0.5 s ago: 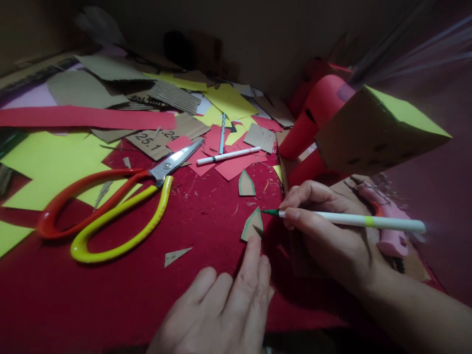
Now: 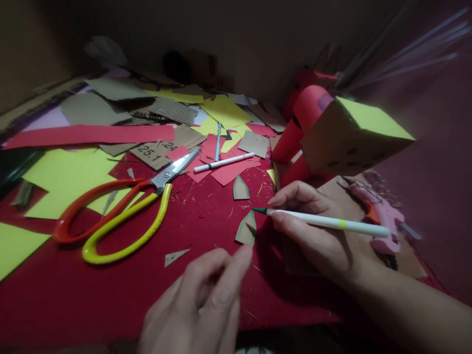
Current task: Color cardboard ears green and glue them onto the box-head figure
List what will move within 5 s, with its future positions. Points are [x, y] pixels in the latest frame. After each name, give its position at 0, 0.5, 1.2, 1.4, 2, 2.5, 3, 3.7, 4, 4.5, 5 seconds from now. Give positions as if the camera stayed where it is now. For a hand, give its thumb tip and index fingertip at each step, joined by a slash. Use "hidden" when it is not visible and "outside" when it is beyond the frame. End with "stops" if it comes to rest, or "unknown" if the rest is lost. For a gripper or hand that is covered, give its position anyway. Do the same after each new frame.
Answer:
white marker with green tip: [324, 221] [337, 224] [348, 219] [341, 206] [359, 216] [360, 220] [360, 222] [373, 216] [360, 224] [311, 242] [276, 193]
small white marker cap: hidden hidden [281, 130] [267, 129] [253, 96] hidden hidden hidden hidden [330, 167] [312, 170]
left hand: [223, 282]/[245, 247] [231, 199]/[231, 168] [263, 160]/[251, 137] [249, 165]/[241, 144] [236, 148]/[237, 151] [245, 161]/[232, 168] [259, 182]/[255, 184] [264, 192]/[264, 194] [265, 183]/[261, 187] [237, 167]/[231, 168] [242, 187]/[238, 172]
right hand: [270, 215]/[277, 212] [278, 210]/[278, 209] [292, 201]/[289, 195] [290, 194]/[287, 190] [296, 205]/[289, 203] [298, 215]/[294, 209] [295, 218]/[289, 212] [297, 219]/[293, 221] [285, 219]/[277, 216] [301, 236]/[281, 236] [243, 245]/[249, 219]

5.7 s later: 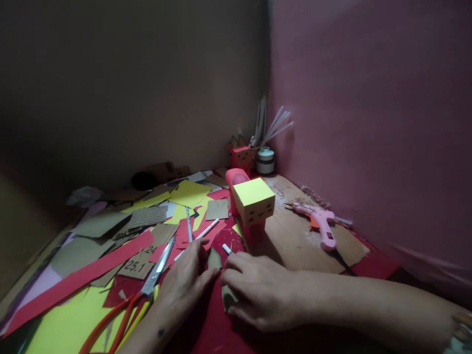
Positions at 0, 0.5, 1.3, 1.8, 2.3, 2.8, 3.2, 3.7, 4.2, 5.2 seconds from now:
pink hot glue gun: [320, 219] [318, 216] [337, 204] [343, 180] [316, 182] [303, 184] [297, 187] [296, 188] [299, 187] [304, 188]
left hand: [214, 262]/[209, 247] [221, 257]/[214, 249] [216, 240]/[210, 254] [235, 231]/[216, 204] [253, 215]/[236, 189] [255, 213]/[238, 192] [253, 213]/[238, 192] stops
right hand: [232, 309]/[228, 291] [318, 227]/[325, 213] [333, 225]/[328, 216] [324, 213]/[319, 201] [312, 210]/[301, 206] [298, 207]/[276, 184] [294, 211]/[276, 187] [294, 210]/[282, 196] [297, 211]/[284, 204] [300, 212]/[282, 191]

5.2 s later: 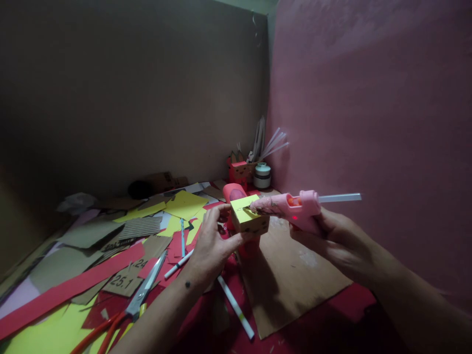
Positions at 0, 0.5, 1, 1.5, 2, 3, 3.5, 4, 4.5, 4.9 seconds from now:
pink hot glue gun: [297, 208] [311, 207] [310, 206] [308, 205] [308, 206] [317, 204] [321, 203] [305, 209] [291, 210] [293, 208]
right hand: [294, 232]/[277, 211] [307, 230]/[292, 208] [306, 232]/[290, 202] [305, 232]/[288, 200] [304, 229]/[286, 197] [312, 229]/[298, 204] [315, 230]/[302, 196] [298, 233]/[283, 210] [287, 232]/[293, 235] [290, 230]/[278, 208]

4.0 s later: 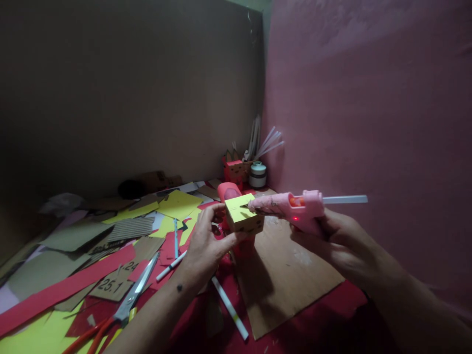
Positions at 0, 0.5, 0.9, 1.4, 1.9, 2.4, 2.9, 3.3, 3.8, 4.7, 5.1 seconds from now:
green-edged cardboard ear: [214, 319] [214, 319] [214, 319] [214, 319] [214, 319] [214, 319] [214, 319] [214, 319] [211, 316] [267, 188] [257, 187]
green-edged cardboard ear: hidden hidden hidden hidden hidden hidden hidden [200, 285] [204, 278] [199, 208] [233, 199]
pink hot glue gun: [299, 208] [283, 210] [285, 208] [290, 207] [310, 199] [315, 225] [311, 245] stops
left hand: [242, 231]/[229, 207] [245, 230]/[230, 209] [245, 231]/[231, 209] [244, 230]/[230, 208] [245, 230]/[231, 209] [243, 229]/[229, 208] [244, 231]/[230, 209] [220, 231]/[211, 220] [207, 277]/[202, 269] [203, 212]/[201, 212] [232, 197]/[224, 210]
right hand: [292, 232]/[277, 210] [281, 232]/[287, 235] [284, 229]/[272, 207] [287, 228]/[276, 211] [300, 218]/[285, 192] [306, 227]/[309, 234] [315, 245]/[314, 236] [251, 307]/[241, 305] [209, 334]/[217, 301] [267, 191]/[265, 193] [258, 187]/[254, 192]

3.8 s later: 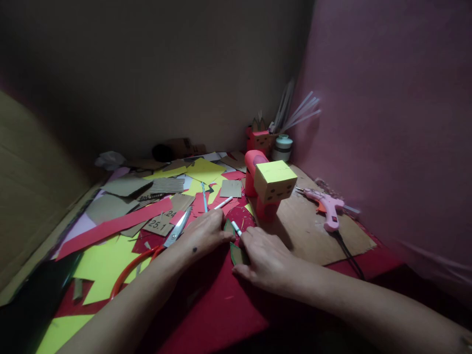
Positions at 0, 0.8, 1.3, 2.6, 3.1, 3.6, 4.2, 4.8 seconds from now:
green-edged cardboard ear: [237, 256] [309, 147] [296, 146] [292, 152] stops
green-edged cardboard ear: [229, 229] [242, 157] [274, 153] [276, 156] [276, 157] [277, 156] stops
left hand: [231, 230]/[226, 223] [242, 164]/[237, 167] [268, 154]/[258, 167] [268, 158]/[264, 164] [268, 159]/[264, 164] [268, 157]/[266, 162] [269, 158]/[268, 161] [272, 160]/[270, 161]
right hand: [236, 267]/[240, 247] [305, 151]/[301, 154] [294, 148]/[289, 153] [290, 154]/[286, 156] [288, 155]/[283, 156] [288, 158]/[281, 156] [289, 157]/[281, 153] [289, 159]/[280, 151]

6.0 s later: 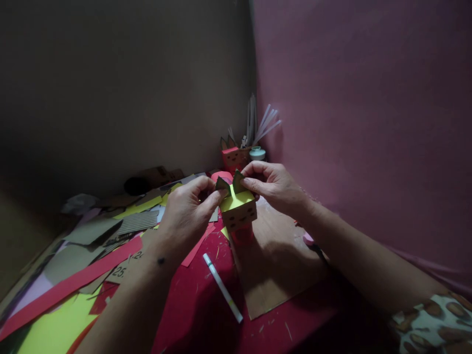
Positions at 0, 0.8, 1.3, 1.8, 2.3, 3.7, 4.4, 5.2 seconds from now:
left hand: [224, 191]/[223, 198] [223, 179]/[224, 185] [223, 179]/[224, 187] [223, 177]/[223, 186] [222, 177]/[223, 186] [223, 177]/[223, 187] [222, 176]/[219, 168] [242, 177]/[236, 188]
right hand: [240, 180]/[242, 183] [235, 169]/[239, 179] [235, 172]/[239, 180] [234, 171]/[238, 181] [235, 171]/[237, 181] [232, 219]/[233, 170] [233, 217]/[233, 177] [236, 214]/[236, 185]

